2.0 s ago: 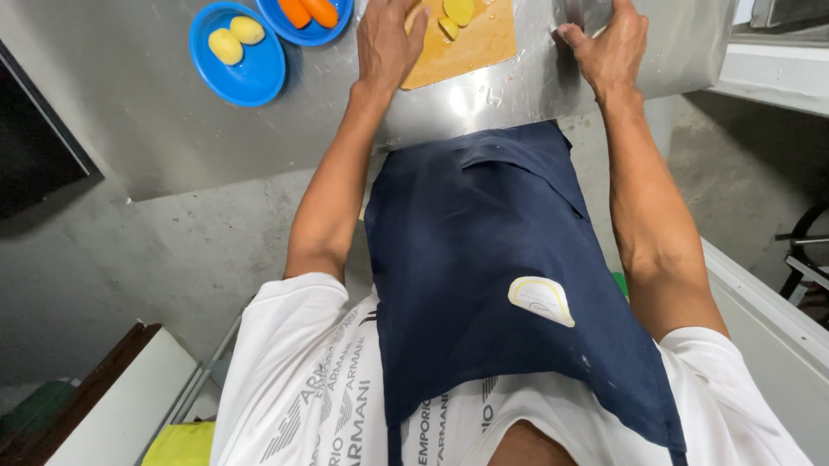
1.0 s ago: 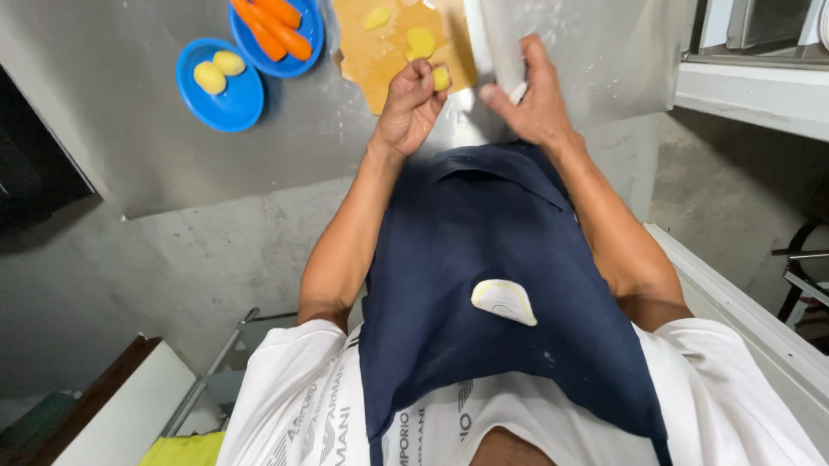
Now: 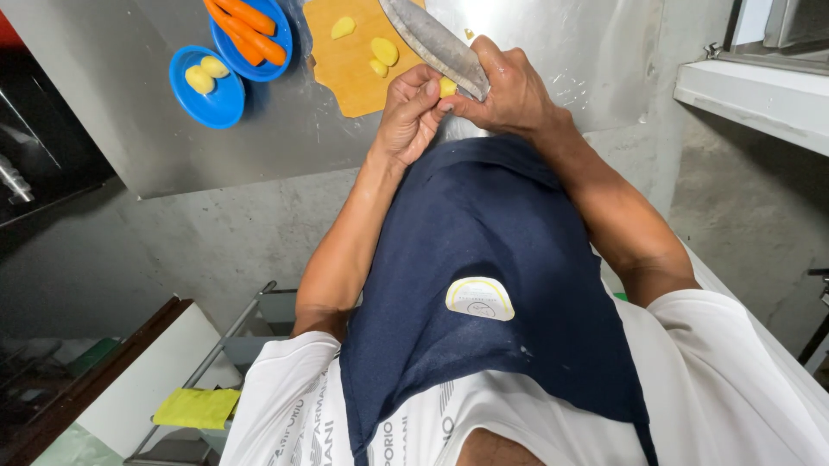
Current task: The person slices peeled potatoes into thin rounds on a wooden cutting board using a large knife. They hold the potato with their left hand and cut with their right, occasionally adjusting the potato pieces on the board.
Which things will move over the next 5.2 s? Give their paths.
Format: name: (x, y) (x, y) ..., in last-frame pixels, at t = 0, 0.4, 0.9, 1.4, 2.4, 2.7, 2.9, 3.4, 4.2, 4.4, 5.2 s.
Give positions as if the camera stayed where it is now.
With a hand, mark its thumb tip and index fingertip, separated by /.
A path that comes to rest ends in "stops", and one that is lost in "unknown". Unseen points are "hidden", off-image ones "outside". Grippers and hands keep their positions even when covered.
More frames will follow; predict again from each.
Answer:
large kitchen knife: (438, 47) (436, 48) (462, 44) (478, 26) (468, 35) (467, 42) (469, 41) (469, 44) (406, 73) (381, 102) (384, 87)
peeled potato piece: (447, 87) (451, 88) (439, 83) (367, 90) (343, 92) (336, 93) (331, 94) (331, 81) (336, 96) (332, 94) (353, 91)
large peeled potato chunk: (385, 50) (385, 50) (385, 50) (385, 50) (356, 71) (374, 46) (369, 40) stops
small peeled potato wedge: (378, 67) (378, 67) (378, 67) (378, 67) (355, 84) (365, 50) (355, 42) stops
left hand: (435, 88)/(438, 82) (441, 85)/(453, 73) (430, 94)/(433, 79) (368, 104)/(365, 89) (369, 88)/(350, 59) (377, 57)/(365, 31) (324, 53)/(318, 46) (329, 91)/(332, 79) (345, 108)/(329, 89) (336, 114)/(325, 98) (357, 99)/(344, 88)
right hand: (438, 109)/(477, 76) (440, 104)/(479, 81) (452, 98)/(487, 82) (481, 67)/(493, 53) (464, 83)/(489, 71) (474, 87)/(487, 78) (468, 87)/(489, 78) (461, 87)/(472, 78) (439, 113)/(439, 98) (422, 136)/(420, 118) (421, 133)/(414, 111)

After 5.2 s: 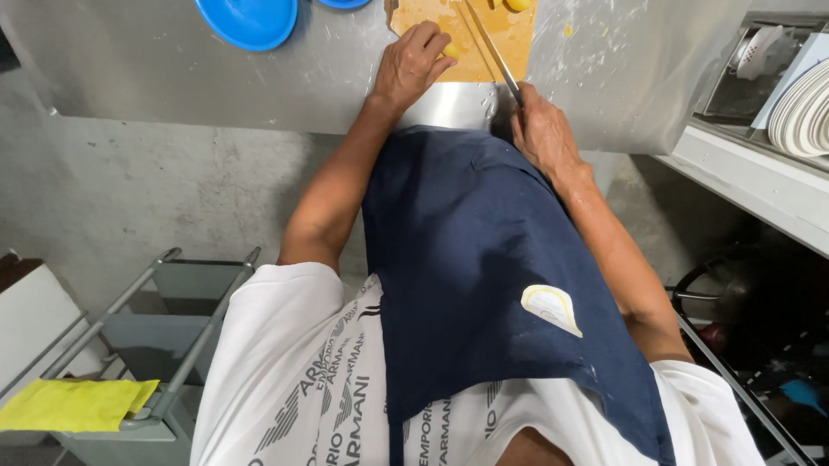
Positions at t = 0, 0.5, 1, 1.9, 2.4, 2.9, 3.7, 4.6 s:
large kitchen knife: (497, 57) (468, 57) (462, 63) (465, 64) (461, 53) (467, 48) (470, 54) (462, 63)
left hand: (448, 59)/(446, 42) (442, 43)/(445, 36) (446, 48)/(446, 40) (447, 48)/(447, 39) (451, 47)/(451, 38) (451, 47)/(449, 38) (450, 56)/(444, 30) (445, 57)/(447, 49)
right hand: (519, 117)/(519, 92) (502, 103)/(502, 71) (500, 112)/(498, 82) (500, 114)/(502, 97) (493, 102)/(495, 85) (496, 98)/(504, 89) (502, 104)/(503, 92) (496, 113)/(496, 91)

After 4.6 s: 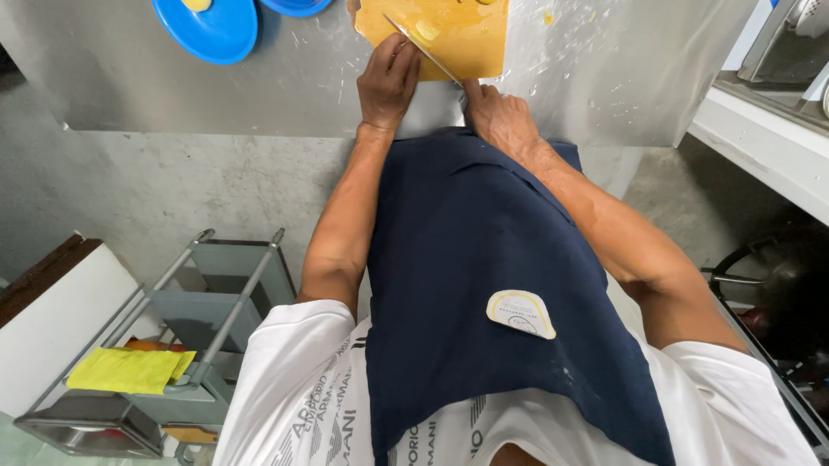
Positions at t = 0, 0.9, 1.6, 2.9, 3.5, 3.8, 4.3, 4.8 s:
large kitchen knife: (430, 56) (431, 55) (430, 48) (439, 50) (477, 42) (486, 40) stops
left hand: (413, 50)/(412, 43) (412, 52)/(413, 42) (415, 48)/(414, 41) (414, 59)/(409, 47) (434, 31)/(430, 26) (417, 48)/(416, 50) (437, 59)/(423, 27) (433, 96)/(424, 94)
right hand: (471, 105)/(470, 81) (474, 106)/(476, 92) (465, 90)/(475, 85) (474, 97)/(481, 91) (496, 90)/(501, 78) (502, 88)/(507, 76) stops

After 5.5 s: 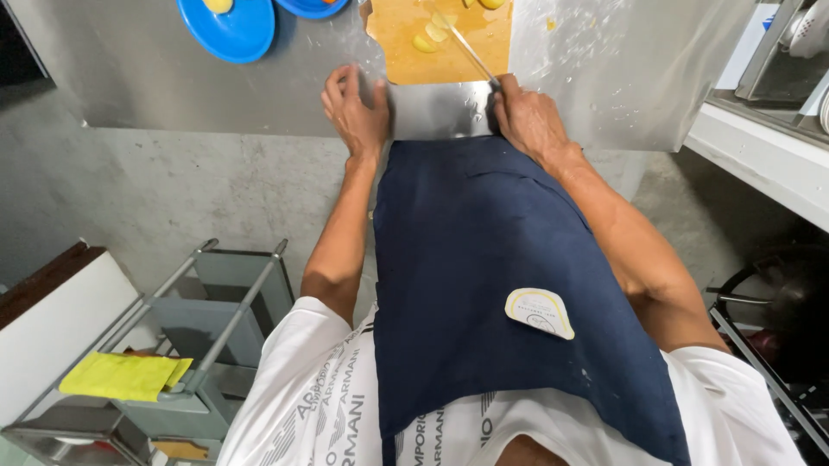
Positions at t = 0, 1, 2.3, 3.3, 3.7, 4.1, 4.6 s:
large kitchen knife: (469, 50) (449, 64) (449, 61) (447, 57) (459, 51) (460, 52) (458, 60)
left hand: (380, 86)/(356, 69) (427, 52)/(425, 50) (432, 52)/(429, 44) (439, 59)/(435, 46) (457, 65)/(449, 45) (455, 65)/(449, 44) (458, 64)/(448, 28)

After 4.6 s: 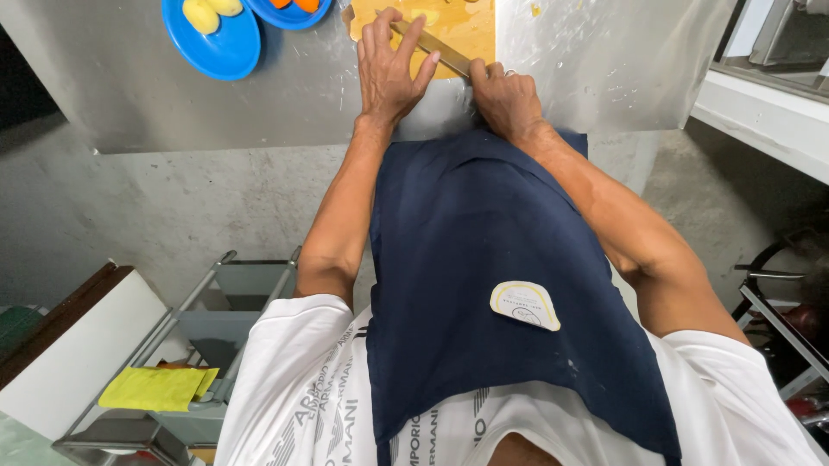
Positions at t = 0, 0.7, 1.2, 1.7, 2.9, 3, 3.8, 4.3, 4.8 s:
left hand: (436, 53)/(421, 17) (411, 50)/(410, 45) (411, 52)/(412, 45) (413, 53)/(413, 47) (417, 55)/(415, 46) (421, 57)/(418, 42) (406, 52)/(403, 43) (408, 55)/(409, 46) (410, 56)/(410, 48)
right hand: (481, 75)/(487, 73) (473, 95)/(482, 92) (474, 100)/(481, 91) (479, 101)/(478, 92) (479, 80)/(491, 79) (474, 75)/(493, 73) (484, 96)/(488, 82) (474, 102)/(472, 84) (475, 99)/(478, 91)

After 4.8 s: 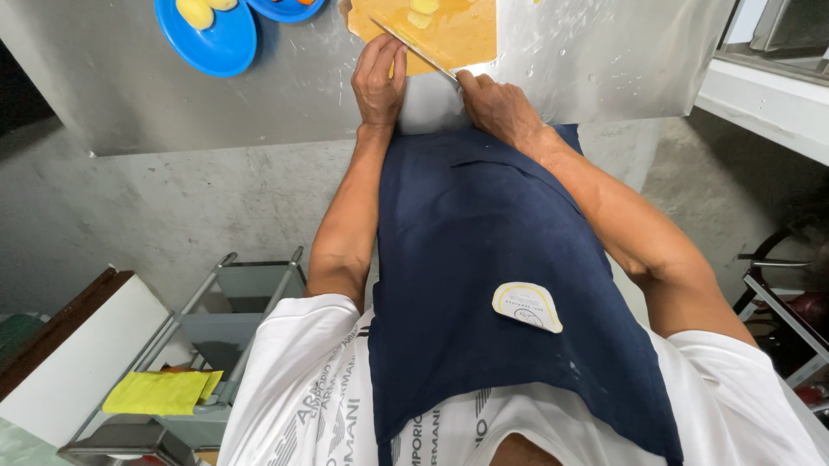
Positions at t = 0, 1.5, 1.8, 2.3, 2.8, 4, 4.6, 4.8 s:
large kitchen knife: (420, 54) (421, 51) (425, 43) (436, 48) (432, 40) (426, 58) stops
left hand: (401, 50)/(400, 42) (413, 55)/(407, 47) (410, 58)/(406, 43) (428, 50)/(421, 22) (394, 58)/(393, 48) (399, 53)/(401, 46) stops
right hand: (468, 92)/(470, 84) (469, 89)/(476, 86) (480, 75)/(483, 64) (483, 72)/(483, 59) (471, 77)/(479, 72) (477, 91)/(481, 86) (474, 94)/(475, 85) (474, 87)/(475, 82)

